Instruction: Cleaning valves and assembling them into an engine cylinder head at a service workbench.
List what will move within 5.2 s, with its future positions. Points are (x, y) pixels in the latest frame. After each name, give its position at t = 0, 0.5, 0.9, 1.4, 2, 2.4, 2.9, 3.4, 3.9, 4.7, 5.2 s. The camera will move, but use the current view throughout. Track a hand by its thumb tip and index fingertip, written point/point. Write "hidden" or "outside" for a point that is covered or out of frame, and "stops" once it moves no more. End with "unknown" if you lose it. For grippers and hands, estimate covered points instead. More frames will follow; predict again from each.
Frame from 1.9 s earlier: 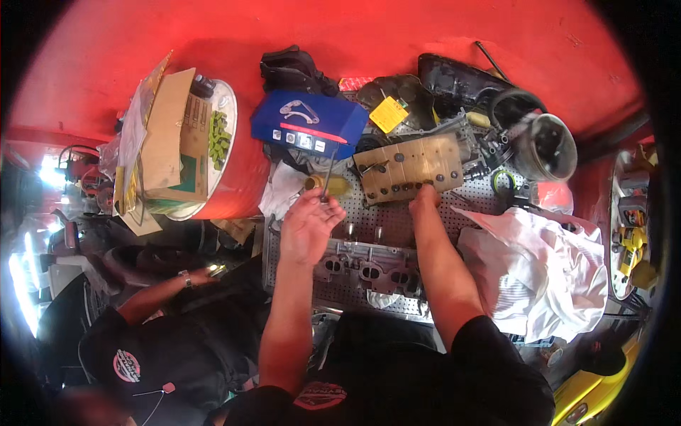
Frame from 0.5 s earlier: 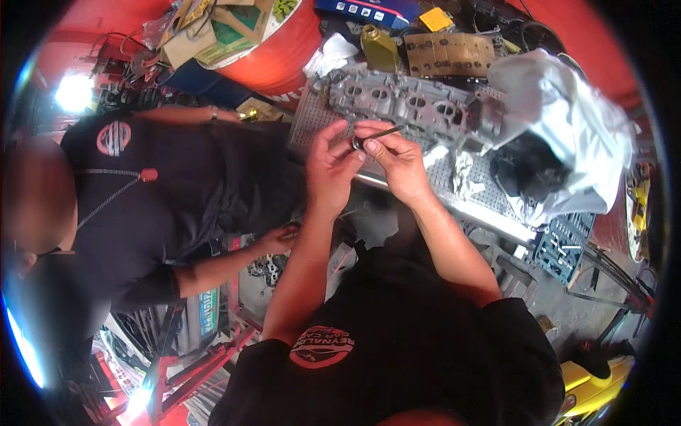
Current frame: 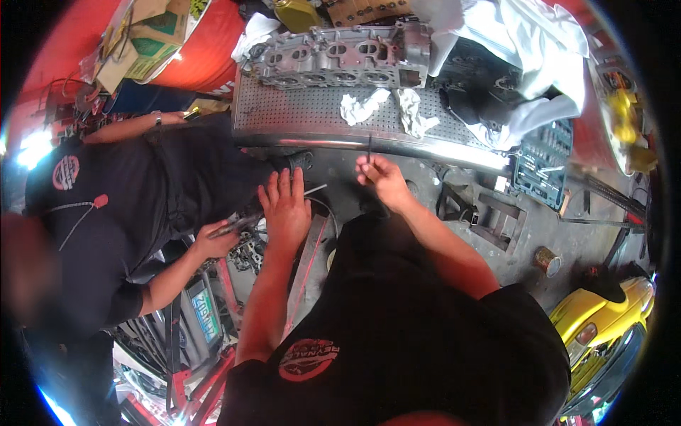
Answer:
metal engine valve: (369, 158) (354, 184) (351, 203) (350, 201) (350, 202) (356, 209) (349, 212) (355, 205) (354, 204) (355, 201) (361, 203)
metal air blow gun with hose: (247, 222) (260, 228) (262, 239) (260, 239) (258, 242) (258, 235) (253, 233) (255, 241) stops
left hand: (306, 199)/(297, 170) (330, 215)/(325, 214) (331, 227)/(325, 226) (328, 226)/(322, 224) (327, 229)/(322, 227) (324, 219)/(319, 216) (320, 215)/(315, 211) (325, 228)/(322, 226) stops
right hand: (363, 164)/(357, 159) (356, 194)/(349, 193) (354, 200)/(350, 206) (354, 201)/(346, 205) (352, 204)/(345, 206) (359, 207)/(353, 214) (354, 214)/(349, 207) (360, 195)/(352, 206) (360, 194)/(349, 201) (354, 199)/(346, 205) (363, 199)/(355, 204)

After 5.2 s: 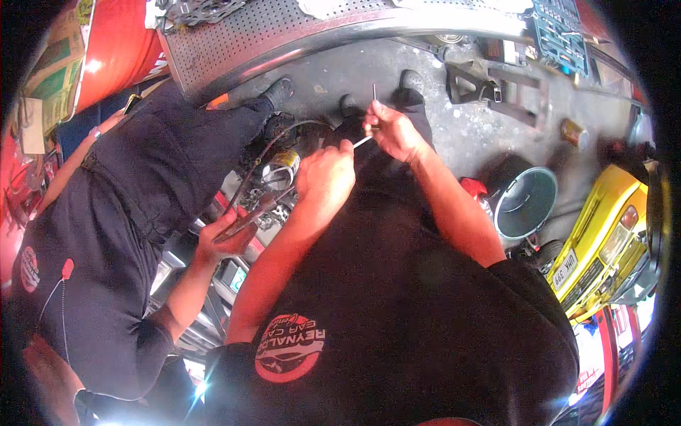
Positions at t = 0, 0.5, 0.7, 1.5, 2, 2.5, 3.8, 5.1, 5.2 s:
metal engine valve: (375, 106) (385, 110) (387, 114) (378, 123) (370, 113) (447, 80) (631, 138) (558, 4) hidden
small white cloth rag: (321, 6) (321, 6) (321, 6) (321, 6) (321, 6) (321, 6) (321, 6) outside outside
metal air blow gun with hose: (264, 207) (261, 205) (262, 204) (253, 194) (258, 197) (251, 181) hidden hidden hidden
left hand: (346, 156)/(339, 155) (342, 154)/(335, 151) (341, 152)/(334, 151) (335, 136)/(328, 132) (340, 143)/(333, 139) (345, 122)/(332, 90) (616, 118)/(620, 92) outside unknown
right hand: (377, 101)/(368, 110) (372, 123)/(370, 118) (374, 117)/(372, 115) (378, 126)/(369, 112) (369, 114)/(360, 112) (450, 84)/(445, 76) (637, 154)/(641, 142) (558, 2)/(555, 7) (568, 6)/(564, 10)

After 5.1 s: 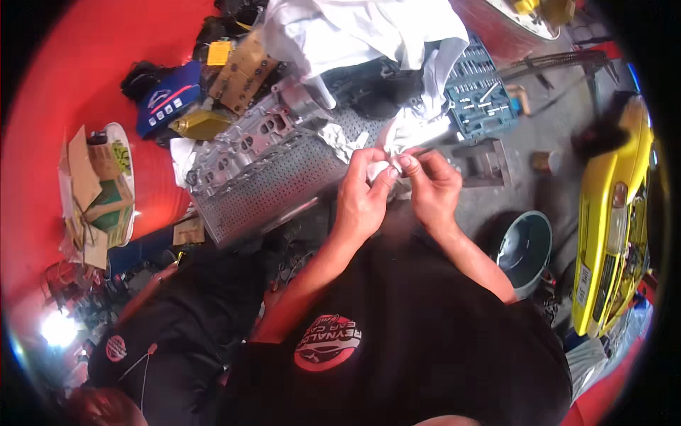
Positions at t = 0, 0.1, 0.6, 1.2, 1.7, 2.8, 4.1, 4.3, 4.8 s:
metal engine valve: (404, 162) (413, 159) (419, 168) (410, 156) (402, 147) (392, 145) (342, 181) (348, 180) (373, 206)
small white cloth rag: (381, 170) (394, 163) (371, 209) (398, 188) (395, 203) (407, 227) (362, 184) (372, 191) (300, 181)
left hand: (380, 169)/(377, 161) (394, 168)/(388, 156) (359, 186)/(378, 177) (382, 191)/(390, 185) (374, 174)/(395, 182) (396, 216)/(401, 219) (365, 182)/(359, 174) (372, 187)/(368, 181) (291, 180)/(284, 173)
right hand: (406, 158)/(407, 161) (409, 160)/(409, 164) (413, 171)/(407, 176) (401, 169)/(387, 158) (394, 163)/(387, 165) (395, 134)/(388, 135) (378, 181)/(372, 196) (384, 180)/(374, 186) (391, 214)/(390, 223)

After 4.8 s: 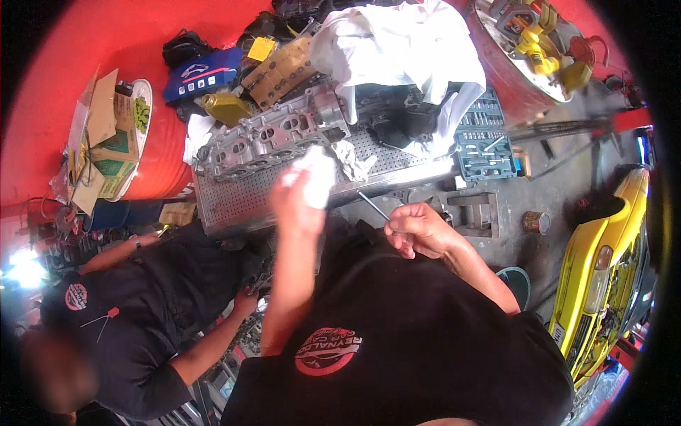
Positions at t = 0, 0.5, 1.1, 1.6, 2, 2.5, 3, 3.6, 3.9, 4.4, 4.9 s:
metal engine valve: (378, 210) (386, 211) (373, 205) (395, 193) (469, 152) (433, 167) (407, 178) (403, 153) (363, 146) (395, 129) (402, 148)
small white cloth rag: (314, 176) (364, 179) (310, 148) (298, 140) (379, 181) (416, 167) (371, 176) (357, 273) (320, 236) (315, 165) (315, 165)
left hand: (310, 170)/(304, 162) (356, 172)/(353, 166) (306, 139)/(301, 135) (289, 132)/(287, 125) (340, 151)/(380, 146) (415, 163)/(405, 157) (348, 155)/(357, 163) (318, 235)/(344, 249) (290, 211)/(302, 213) (374, 165)/(358, 129) (373, 170)/(364, 139)
right hand: (392, 220)/(389, 228) (385, 215)/(388, 213) (387, 216)/(388, 216) (390, 202)/(379, 205) (454, 157)/(450, 149) (440, 169)/(419, 157) (402, 194)/(393, 193) (395, 168)/(388, 165) (382, 155)/(358, 148) (396, 133)/(388, 125) (398, 156)/(393, 141)

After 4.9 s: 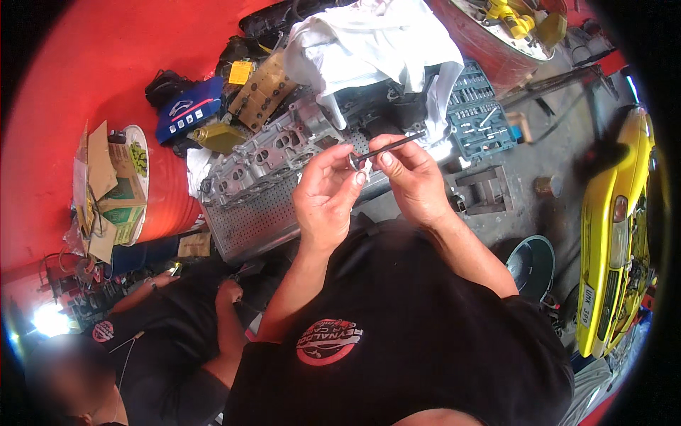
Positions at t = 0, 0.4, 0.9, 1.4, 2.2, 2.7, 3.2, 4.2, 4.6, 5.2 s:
metal engine valve: (385, 148) (391, 157) (383, 156) (371, 177) (376, 180) (369, 193) (394, 163) (405, 132) (396, 138) (395, 144)
left hand: (362, 176)/(347, 147) (366, 189)/(349, 163) (359, 187)/(344, 162) (341, 182)/(339, 159) (350, 185)/(340, 163) (308, 174)/(330, 173) (329, 187)/(349, 189) (327, 168)/(320, 153) (373, 187)/(390, 165) (382, 170)/(380, 158)
right hand: (383, 157)/(375, 143) (397, 161)/(389, 147) (401, 153)/(392, 140) (382, 192)/(378, 173) (385, 189)/(386, 174) (380, 207)/(382, 198) (405, 169)/(411, 156) (412, 124)/(410, 128) (403, 120)/(397, 128) (399, 122)/(385, 129)

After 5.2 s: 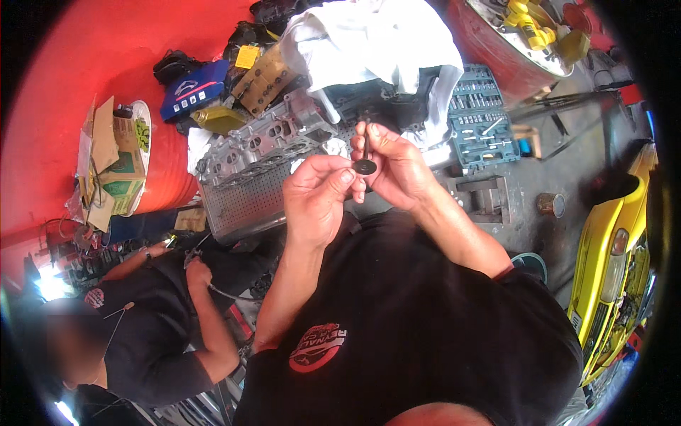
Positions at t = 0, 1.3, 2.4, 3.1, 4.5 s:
metal engine valve: (366, 149) (322, 204) (281, 194) (267, 171) (265, 153)
aluminum engine cylinder head: (263, 144) (263, 144) (266, 161) (286, 126) (268, 145)
left hand: (347, 175)/(346, 163) (309, 231)/(303, 211) (288, 207)/(286, 202) (267, 173)/(266, 170) (261, 154)/(266, 159)
right hand: (376, 126)/(360, 132) (343, 173)/(336, 174) (249, 150)/(250, 129) (243, 128)/(248, 115) (243, 131)/(252, 108)

